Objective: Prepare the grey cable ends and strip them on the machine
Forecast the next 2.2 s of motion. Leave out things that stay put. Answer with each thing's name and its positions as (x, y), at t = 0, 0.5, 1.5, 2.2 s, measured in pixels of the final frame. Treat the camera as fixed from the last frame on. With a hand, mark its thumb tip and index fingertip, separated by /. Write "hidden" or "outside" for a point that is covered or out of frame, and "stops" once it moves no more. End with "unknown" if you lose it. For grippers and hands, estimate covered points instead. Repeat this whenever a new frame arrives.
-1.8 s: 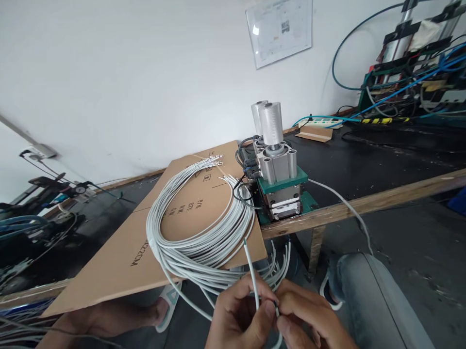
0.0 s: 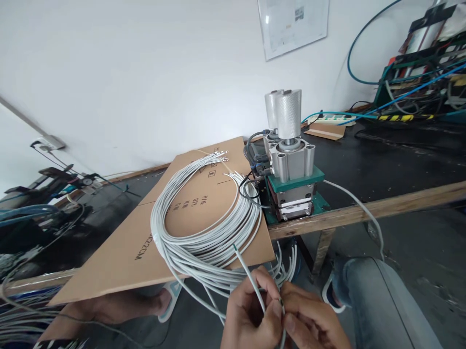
grey cable: (282, 314) (285, 321) (287, 325) (288, 316)
grey cable: (250, 277) (248, 285) (248, 292) (254, 282)
left hand: (286, 297)/(275, 306) (283, 308)/(273, 312) (285, 318)/(279, 316) (283, 298)/(277, 307)
right hand: (286, 318)/(284, 342) (288, 327)/outside (288, 327)/outside (292, 322)/outside

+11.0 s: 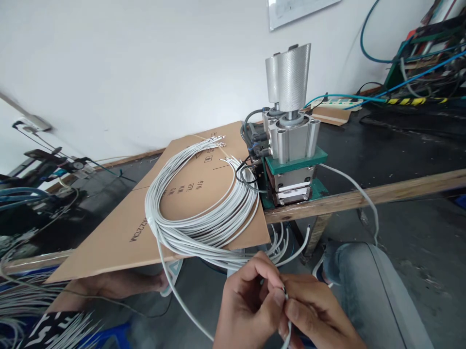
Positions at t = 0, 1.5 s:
grey cable: (286, 299) (287, 329)
left hand: (283, 284)/(284, 296) (277, 303)/(272, 293)

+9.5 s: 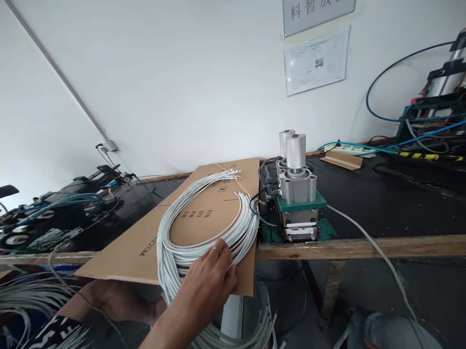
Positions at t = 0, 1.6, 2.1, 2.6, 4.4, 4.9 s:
coiled bundle of grey cables: (195, 256) (194, 271) (194, 279) (177, 290) (191, 290) (190, 291)
left hand: (224, 265)/(229, 266) (257, 274)/(242, 264) (234, 302)/(240, 290) (239, 308)/(238, 311) (289, 291)/(288, 300) (287, 291)/(289, 287)

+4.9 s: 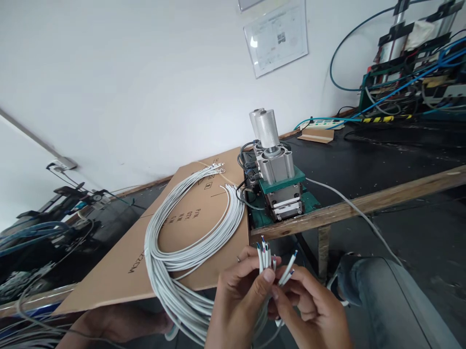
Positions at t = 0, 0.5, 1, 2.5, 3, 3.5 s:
coiled bundle of grey cables: (182, 296) (183, 291) (182, 291) (190, 307) (176, 265) (184, 288)
left hand: (279, 267)/(282, 263) (277, 265)/(281, 265) (278, 268)/(272, 271) unknown
right hand: (271, 283)/(268, 285) (269, 283)/(264, 278) (270, 279)/(257, 270) (265, 294)/(266, 300) (282, 284)/(278, 290) (309, 280)/(296, 272)

